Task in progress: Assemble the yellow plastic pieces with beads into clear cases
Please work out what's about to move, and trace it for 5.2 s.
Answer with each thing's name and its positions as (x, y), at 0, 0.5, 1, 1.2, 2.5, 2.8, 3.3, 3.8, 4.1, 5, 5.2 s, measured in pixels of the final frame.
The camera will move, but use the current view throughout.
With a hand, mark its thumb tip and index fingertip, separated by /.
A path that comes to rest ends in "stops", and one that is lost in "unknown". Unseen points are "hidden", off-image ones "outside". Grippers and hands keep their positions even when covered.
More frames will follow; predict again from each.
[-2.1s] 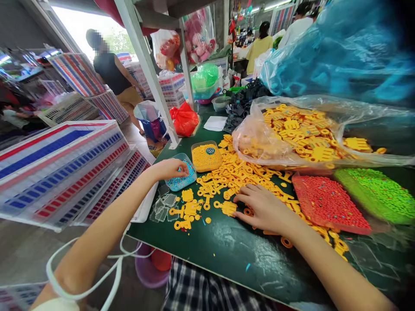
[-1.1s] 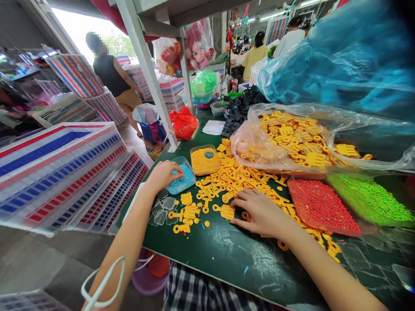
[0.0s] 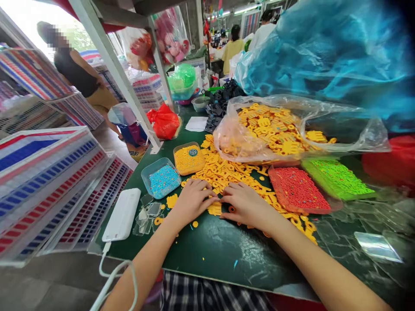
left hand: (217, 198)/(214, 198) (221, 203)/(219, 203) (220, 203)/(220, 203) (220, 203)/(221, 202) (220, 204)/(218, 201) (214, 191)/(213, 191) (199, 157)/(197, 158) (201, 159)/(197, 156) (191, 151)/(190, 155) (211, 175)/(208, 182) (218, 193)/(214, 198)
right hand: (221, 216)/(222, 204) (220, 215)/(225, 205) (220, 214)/(224, 205) (221, 213)/(224, 205) (217, 210)/(221, 204) (218, 216)/(220, 202) (217, 217)/(222, 202) (222, 205)/(226, 200) (235, 182)/(236, 187) (220, 200)/(221, 201) (220, 217)/(222, 208)

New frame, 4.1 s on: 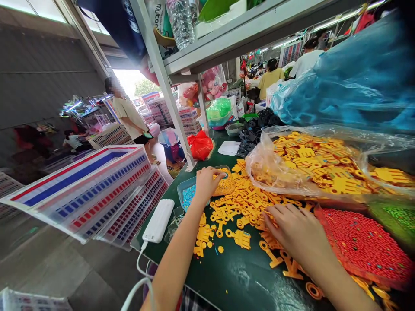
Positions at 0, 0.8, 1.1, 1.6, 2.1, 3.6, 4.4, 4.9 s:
left hand: (223, 173)/(222, 177) (241, 200)/(238, 206) (248, 220)/(244, 225) (250, 236)/(249, 235) (247, 230)/(248, 229) (229, 181)/(228, 180) (285, 215)/(282, 217) (374, 250)/(376, 248)
right hand: (267, 212)/(270, 219) (250, 228)/(251, 230) (249, 248)/(252, 238) (253, 242)/(253, 241) (253, 241)/(255, 244) (253, 242)/(260, 242) (236, 255)/(252, 258) (227, 281)/(232, 261)

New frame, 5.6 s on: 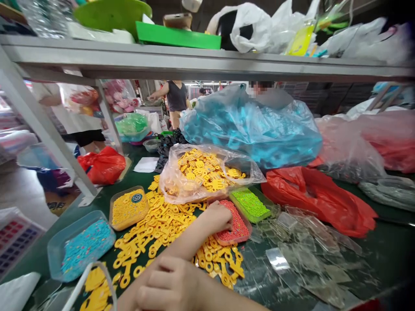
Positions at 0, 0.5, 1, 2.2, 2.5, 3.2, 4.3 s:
left hand: (231, 231)/(226, 227) (232, 228)/(227, 225) (167, 250)/(167, 251) (156, 272)/(159, 271) (157, 272)/(161, 272) (154, 267)/(158, 265) (156, 270)/(155, 272)
right hand: outside outside outside (165, 277)/(172, 282) (165, 276)/(172, 282) (169, 270)/(171, 277) (179, 242)/(181, 251)

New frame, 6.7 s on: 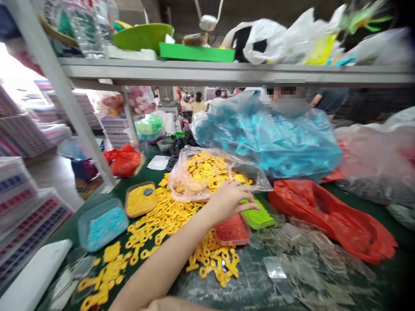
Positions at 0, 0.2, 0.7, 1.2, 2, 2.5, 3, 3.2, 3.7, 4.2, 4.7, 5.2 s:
clear plastic cover: hidden hidden hidden hidden hidden hidden (251, 269) (252, 275) (159, 287) outside (153, 304) (149, 295)
left hand: (258, 211)/(252, 208) (196, 208)/(195, 211) (158, 260)/(161, 260) (159, 263)/(164, 258) (151, 255)/(156, 237) (141, 257)/(151, 242) (144, 261)/(154, 251) (146, 261)/(155, 251) (150, 278)/(159, 281) (153, 295)/outside (148, 288)/outside (146, 276)/(139, 308)

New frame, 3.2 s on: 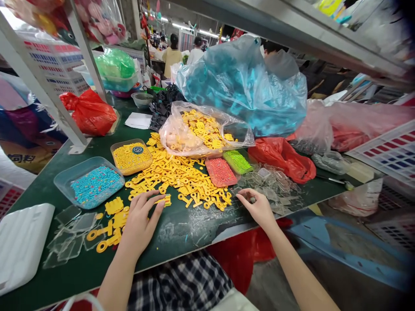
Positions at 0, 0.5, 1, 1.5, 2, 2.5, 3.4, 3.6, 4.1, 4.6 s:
clear plastic cover: (246, 199) (188, 214) (183, 231) (184, 226) (178, 221) (177, 220) (178, 219) (177, 219) (176, 218) (162, 203)
clear plastic cover: hidden hidden hidden hidden hidden hidden hidden (225, 200) (235, 197) (221, 206)
left hand: (163, 203)/(166, 197) (175, 212)/(178, 214) (181, 221)/(177, 241) (178, 217)/(178, 237) (173, 210)/(168, 233) (170, 208)/(166, 229) (169, 210)/(167, 228) (169, 210)/(166, 229) (169, 209)/(165, 228) (155, 204)/(155, 214)
right hand: (236, 194)/(238, 197) (190, 205)/(184, 213) (185, 217)/(189, 234) (241, 194)/(235, 200) (235, 201)/(232, 198) (230, 201)/(232, 194) (219, 201)/(219, 192) (217, 202)/(219, 194) (230, 198)/(231, 191) (218, 213)/(226, 200)

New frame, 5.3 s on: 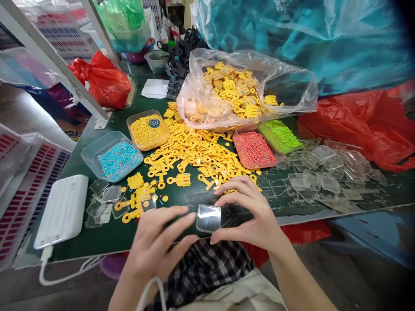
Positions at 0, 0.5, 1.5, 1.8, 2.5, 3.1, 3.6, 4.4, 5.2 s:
yellow slotted plastic piece with ring handle: (182, 180) (182, 180) (182, 180) (181, 181) (182, 183) (182, 181) (227, 76) hidden hidden
clear plastic cover: (209, 218) (197, 211) (181, 180) (182, 181) (183, 182) (184, 181) (230, 75) hidden hidden
left hand: (183, 227)/(184, 213) (205, 210)/(197, 216) (183, 191)/(183, 175) (183, 189)/(181, 174) (181, 188)/(180, 176) (184, 191)/(183, 176) (161, 172)/(162, 163) (155, 169)/(159, 168) (189, 187)/(191, 181)
right hand: (206, 240)/(217, 210) (201, 206)/(202, 213) (182, 176)/(186, 178) (183, 187)/(185, 176) (187, 186)/(187, 177) (184, 186)/(184, 179) (217, 78)/(220, 68) (192, 144)/(189, 137) (204, 144)/(205, 145)

